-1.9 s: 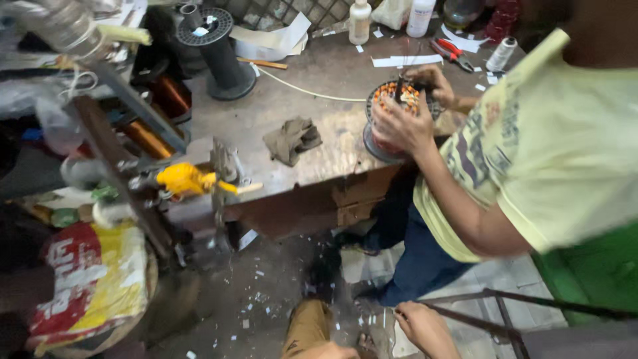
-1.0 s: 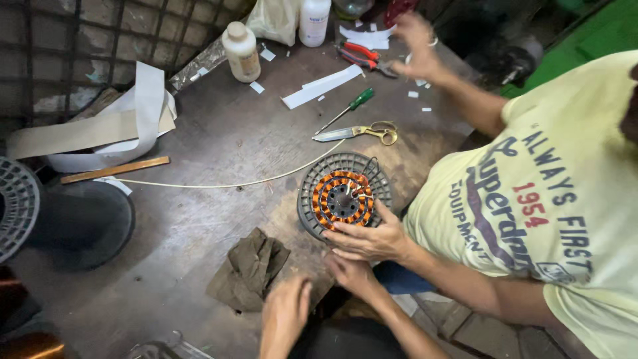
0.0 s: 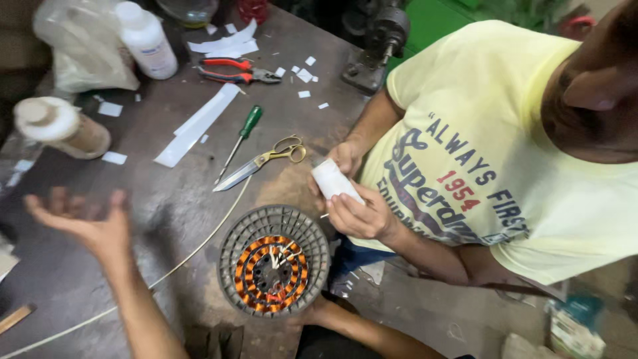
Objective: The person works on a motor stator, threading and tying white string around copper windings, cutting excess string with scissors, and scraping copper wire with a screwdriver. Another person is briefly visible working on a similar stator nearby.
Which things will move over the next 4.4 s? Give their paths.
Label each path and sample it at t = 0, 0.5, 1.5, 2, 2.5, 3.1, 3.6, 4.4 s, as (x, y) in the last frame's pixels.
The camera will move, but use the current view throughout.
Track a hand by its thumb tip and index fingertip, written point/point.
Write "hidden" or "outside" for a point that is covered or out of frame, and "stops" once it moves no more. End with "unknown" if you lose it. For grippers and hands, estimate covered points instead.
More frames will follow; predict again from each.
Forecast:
white plastic bottle: (66, 130) outside (177, 176) (228, 236) (194, 292) (257, 255) (336, 355) outside
white bottle cap: (32, 112) outside (166, 164) (223, 235) (197, 291) (259, 256) outside outside
left hand: (121, 196)/(24, 194) (41, 127)/outside (215, 161)/(158, 160) (258, 237)/(208, 212) (231, 296)/(197, 261) (265, 279)/(269, 239) outside/(359, 353) outside
right hand: (276, 308)/(268, 296) (285, 291)/(275, 282) (290, 285)/(293, 282) (299, 228)/(306, 232) (201, 305)/(217, 270) (251, 263)/(270, 245) (319, 352)/outside outside

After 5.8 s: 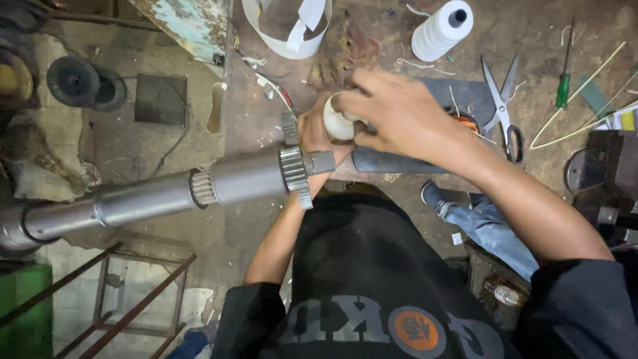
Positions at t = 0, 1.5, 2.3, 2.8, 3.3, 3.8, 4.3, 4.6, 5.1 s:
white plastic bottle: (340, 120) (341, 128) (337, 114) (334, 116) (340, 122) (324, 110) (309, 119) stops
white bottle cap: (346, 106) (378, 76) (378, 76) (378, 76) (378, 76) (378, 76) (378, 76) (378, 76) hidden
green-handled screwdriver: (565, 72) (565, 72) (426, 174) (407, 148) (427, 145) (484, 162) (515, 214) (495, 197) (455, 164)
left hand: (362, 133)/(340, 98) (363, 146)/(332, 104) (360, 136)/(331, 102) (354, 133)/(320, 97) (361, 136)/(324, 94) (356, 125)/(317, 84) (407, 188)/(414, 172) (431, 135)/(425, 122) (400, 128)/(397, 119)

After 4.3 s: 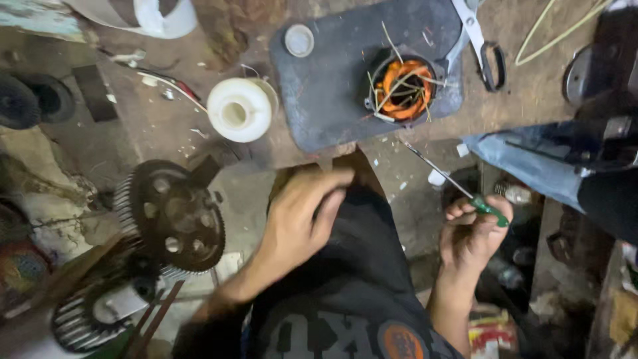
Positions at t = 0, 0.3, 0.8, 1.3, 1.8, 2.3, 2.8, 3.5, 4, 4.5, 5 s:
green-handled screwdriver: (467, 193) (442, 182) (400, 147) (396, 152) (394, 153) (394, 149) (404, 152) (399, 151) (387, 151) (394, 153) (395, 152)
thin copper wire lead: (366, 118) (366, 118) (342, 108) (344, 112) (350, 109) (358, 109) (365, 120) (361, 118) (365, 119) stops
left hand: (334, 192)/(337, 174) (357, 114)/(350, 96) (320, 112)/(314, 101) (322, 110)/(319, 104) (337, 118)/(330, 87) (342, 114)/(335, 101) (348, 124)/(348, 123) stops
right hand: (495, 222)/(492, 201) (470, 215)/(471, 195) (430, 184)/(435, 170) (427, 190)/(434, 180) (425, 192)/(428, 184) (407, 178)/(423, 174) (418, 179)/(419, 168) (412, 174)/(413, 165) (396, 178)/(401, 169) (401, 179)/(405, 172) (400, 175)/(406, 168)

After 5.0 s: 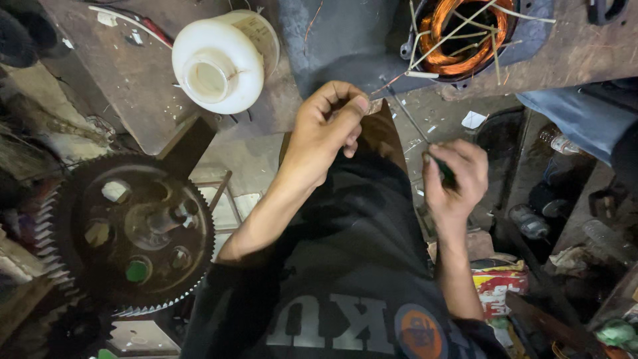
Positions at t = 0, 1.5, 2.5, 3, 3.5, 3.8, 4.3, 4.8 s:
green-handled screwdriver: (424, 140) (578, 169) (520, 131) (501, 148) (506, 142) (506, 147) (507, 154) (485, 160)
thin copper wire lead: hidden (487, 123) (429, 143) (426, 143) (423, 145) stops
left hand: (364, 101)/(365, 102) (470, 162)/(472, 141) (425, 167)/(414, 165) (421, 163)/(408, 162) (420, 164)/(408, 165) stops
right hand: (428, 155)/(437, 149) (577, 192)/(597, 181) (536, 149)/(543, 140) (517, 159)/(520, 149) (520, 156)/(522, 147) (518, 160)/(525, 150) (519, 164)/(518, 150) (498, 170)/(496, 159)

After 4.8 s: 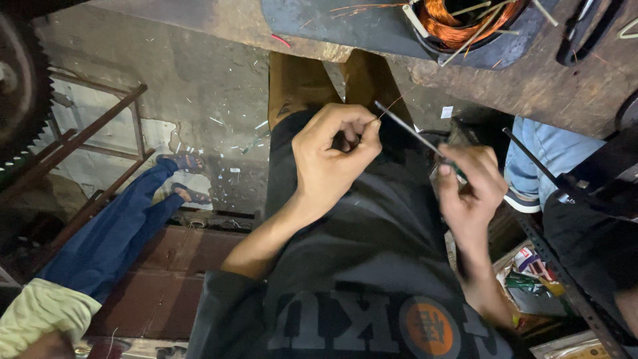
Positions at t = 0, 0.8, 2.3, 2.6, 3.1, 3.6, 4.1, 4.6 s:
green-handled screwdriver: (435, 150) (466, 129) (471, 161) (485, 169) (517, 175) (520, 188) (453, 175) (437, 130)
thin copper wire lead: (391, 105) (393, 102) (437, 105) stops
thin copper wire lead: hidden hidden hidden hidden hidden (503, 12) (409, 66) (393, 63)
left hand: (377, 128)/(368, 121) (372, 125)/(364, 120) (358, 106)/(355, 106) (293, 45)/(291, 11) (329, 117)/(335, 78) (482, 40)/outside (373, 97)/(372, 81) (356, 96)/(355, 78)
right hand: (443, 163)/(445, 152) (472, 144)/(477, 132) (472, 175)/(484, 163) (486, 181)/(496, 169) (519, 190)/(530, 177) (519, 201)/(531, 187) (451, 184)/(466, 175) (438, 144)/(451, 133)

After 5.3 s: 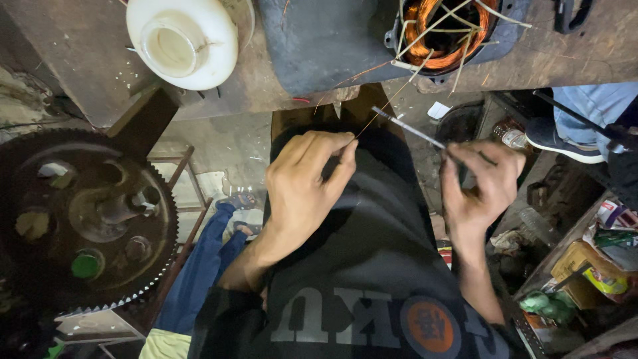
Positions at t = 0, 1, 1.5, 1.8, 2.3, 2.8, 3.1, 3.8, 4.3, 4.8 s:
green-handled screwdriver: (439, 146) (437, 155) (419, 169) (425, 167) (413, 165) (408, 156) (430, 156) (431, 143) (437, 132) (434, 143)
right hand: (444, 158)/(454, 149) (444, 166)/(449, 157) (430, 178)/(423, 167) (434, 175)/(433, 165) (425, 173)/(422, 163) (415, 166)/(417, 154) (436, 165)/(439, 151) (433, 151)/(436, 140) (431, 140)/(442, 131) (433, 154)/(440, 144)

